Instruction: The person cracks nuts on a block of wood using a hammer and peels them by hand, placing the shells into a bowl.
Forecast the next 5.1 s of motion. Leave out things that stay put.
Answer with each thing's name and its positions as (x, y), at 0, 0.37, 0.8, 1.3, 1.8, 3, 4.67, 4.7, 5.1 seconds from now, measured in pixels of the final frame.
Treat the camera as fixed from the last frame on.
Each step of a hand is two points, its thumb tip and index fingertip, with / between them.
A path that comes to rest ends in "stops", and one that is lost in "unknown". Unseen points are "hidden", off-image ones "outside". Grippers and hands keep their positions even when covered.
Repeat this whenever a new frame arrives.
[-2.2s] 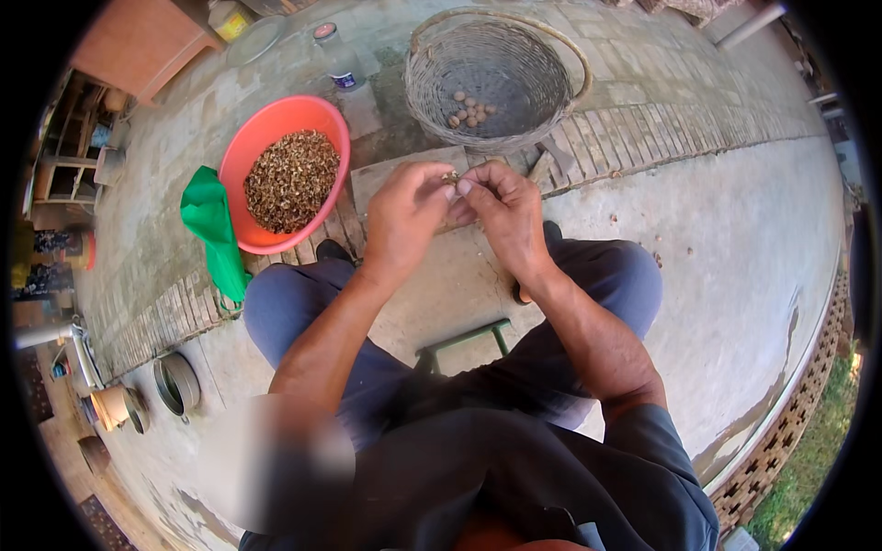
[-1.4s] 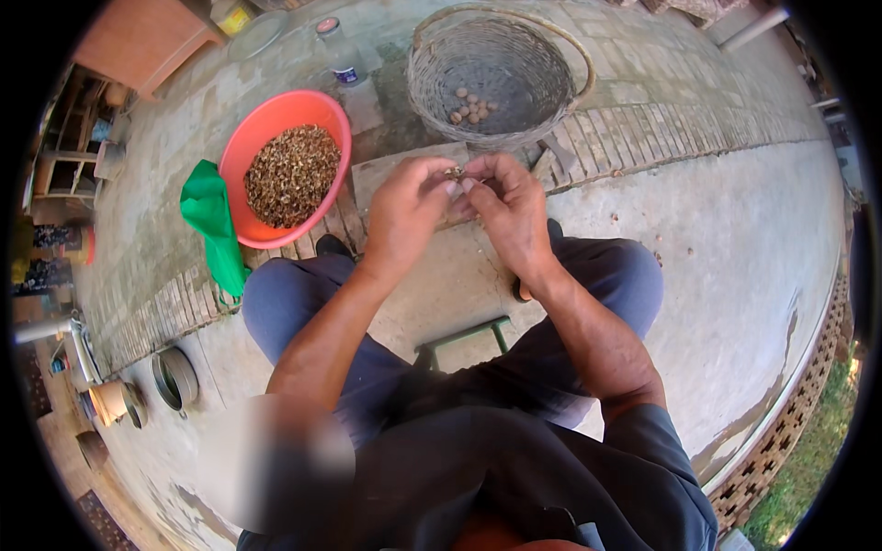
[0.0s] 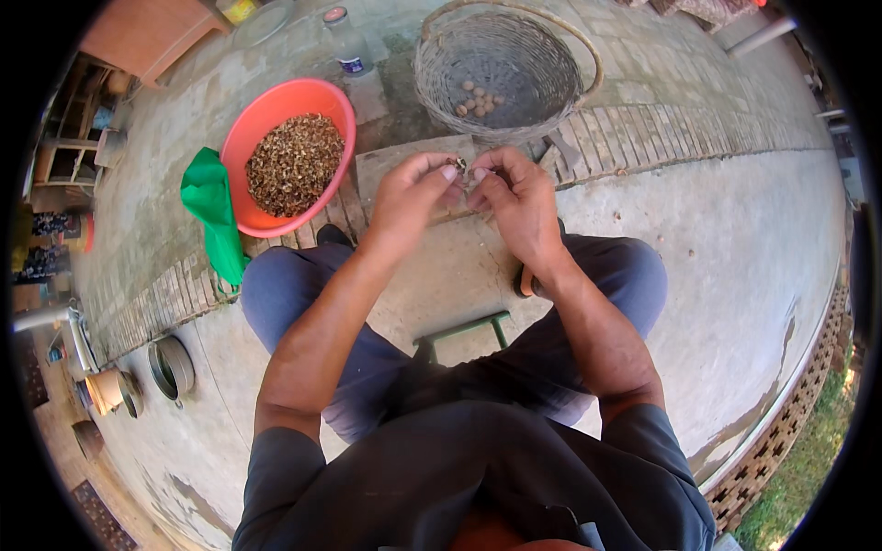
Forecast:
small cracked walnut piece: (460, 165) (455, 159) (458, 166) (457, 172) (445, 155) hidden hidden hidden hidden
left hand: (449, 167)/(456, 164) (439, 159)/(455, 164) (443, 164)/(456, 172) (445, 168)/(454, 180) (358, 141)/(380, 146) (450, 313)/(444, 277) (458, 316)/(454, 285) (458, 316)/(455, 284) (454, 315)/(456, 276)
right hand: (482, 174)/(478, 170) (681, 140)/(672, 139) (503, 165)/(493, 154) (466, 181)/(465, 173) (454, 155)/(452, 157) (423, 243)/(426, 242) (490, 222)/(492, 219) (483, 223)/(486, 219) (483, 220)/(487, 220)

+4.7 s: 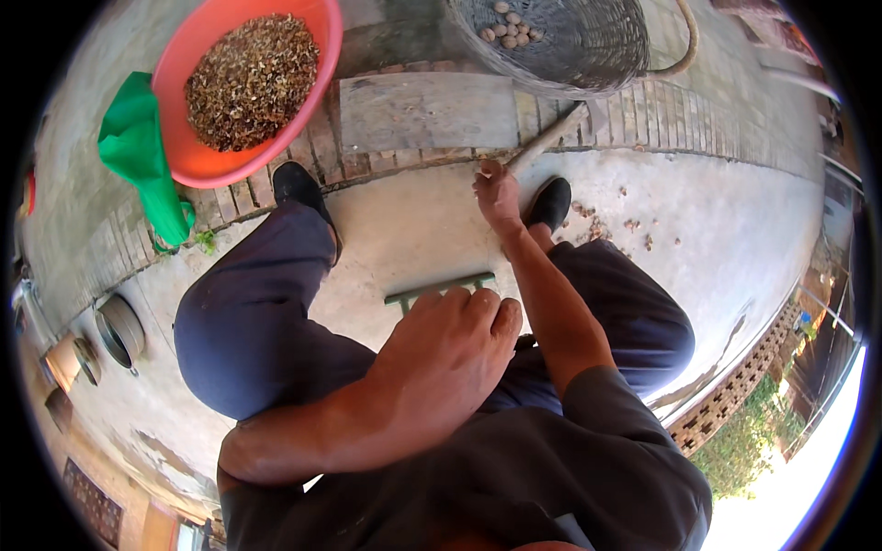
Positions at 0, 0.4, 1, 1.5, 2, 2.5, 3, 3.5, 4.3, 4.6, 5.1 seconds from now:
round tan walnut: hidden hidden hidden hidden hidden hidden hidden hidden hidden (508, 27) (452, 148)
left hand: (489, 358)/(492, 324) (483, 356)/(493, 309) (479, 345)/(489, 299) (479, 334)/(487, 301) (483, 345)/(493, 296) (481, 341)/(492, 294) (489, 337)/(492, 302) (489, 324)/(488, 291) (467, 290)/(468, 238) (453, 263)/(451, 216) (465, 166)/(452, 129)
right hand: (481, 172)/(483, 168) (476, 164)/(480, 164) (477, 153)/(484, 153) (481, 159)/(485, 159) (483, 161)/(485, 160) (481, 162)/(483, 161) (499, 162)/(495, 161) (636, 182)/(641, 182) (487, 38)/(493, 39) (497, 35)/(503, 32) (470, 144)/(458, 137)

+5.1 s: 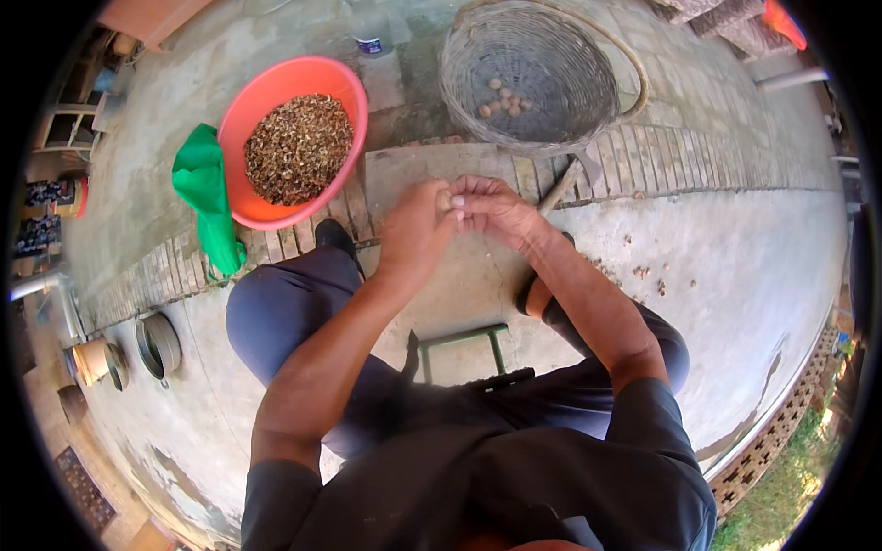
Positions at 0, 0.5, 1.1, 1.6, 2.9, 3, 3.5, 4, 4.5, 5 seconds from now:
hatchet-style hammer with wooden handle: (558, 190) (558, 190) (556, 189) (611, 195) (490, 230) (481, 235) (483, 237) (487, 236) (493, 232) (500, 235)
round tan walnut: (445, 201) (438, 219) (455, 189) (458, 187) stops
left hand: (455, 214)/(444, 186) (441, 231)/(438, 208) (457, 200)/(456, 178) (462, 197)/(457, 177) (470, 193)/(457, 179) (466, 195)/(454, 181) (468, 195)/(455, 181) (469, 193)/(457, 179) stops
right hand: (459, 197)/(450, 193) (550, 201)/(548, 206) (547, 194)/(543, 200) (606, 188)/(603, 192) (506, 238)/(517, 234) stops

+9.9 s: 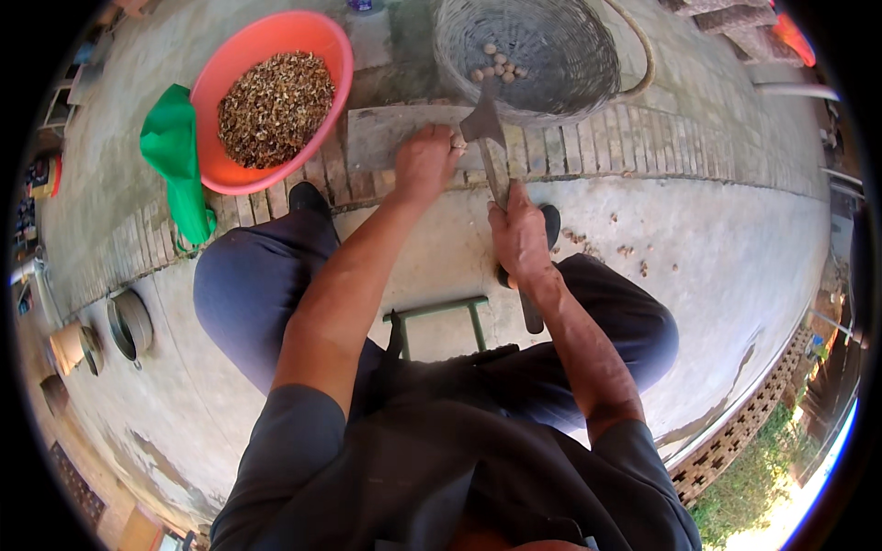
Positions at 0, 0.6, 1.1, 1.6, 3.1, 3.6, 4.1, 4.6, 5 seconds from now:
hatchet-style hammer with wooden handle: (502, 198) (504, 198) (505, 196) (504, 200) (505, 206) (542, 200) (527, 182) (548, 173) (548, 173)
round tan walnut: (458, 143) (460, 143) (460, 143) (459, 147) (460, 143) (452, 142) (432, 135) (417, 106) (381, 125)
left hand: (459, 151)/(450, 138) (460, 152)/(453, 138) (461, 151)/(454, 141) (461, 152)/(453, 141) (458, 152)/(452, 140) (450, 152)/(450, 130) (433, 148)/(433, 125) (419, 118)/(414, 95) (377, 143)/(382, 108)
right hand: (496, 210)/(507, 195) (499, 205)/(509, 195) (498, 206)/(509, 193) (499, 211)/(509, 201) (499, 213)/(508, 215) (536, 181)/(534, 187) (525, 165)/(520, 169) (481, 143)/(510, 132) (460, 133)/(482, 109)

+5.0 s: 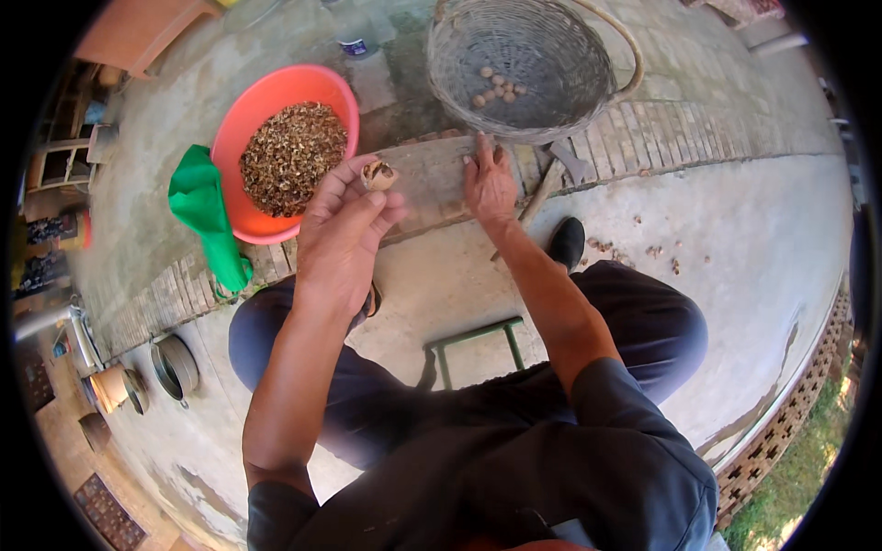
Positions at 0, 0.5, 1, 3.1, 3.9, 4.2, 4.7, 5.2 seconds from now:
round tan walnut: (378, 175) (397, 178) (447, 181) (480, 178) (483, 182) (487, 190) stops
bunch of walnut shell fragments: (480, 160) (511, 166) (624, 234) hidden hidden hidden hidden hidden
left hand: (377, 192)/(377, 158) (392, 202)/(390, 164) (444, 201)/(448, 161) (471, 198)/(482, 156) (478, 188)/(481, 158) (470, 179)/(488, 168) (462, 182)/(482, 173) (467, 181)/(486, 179)
right hand: (467, 162)/(484, 135) (511, 160)/(507, 156) (627, 226)/(628, 228) (504, 177)/(493, 165) (498, 191)/(487, 175) (491, 201)/(479, 181) stops

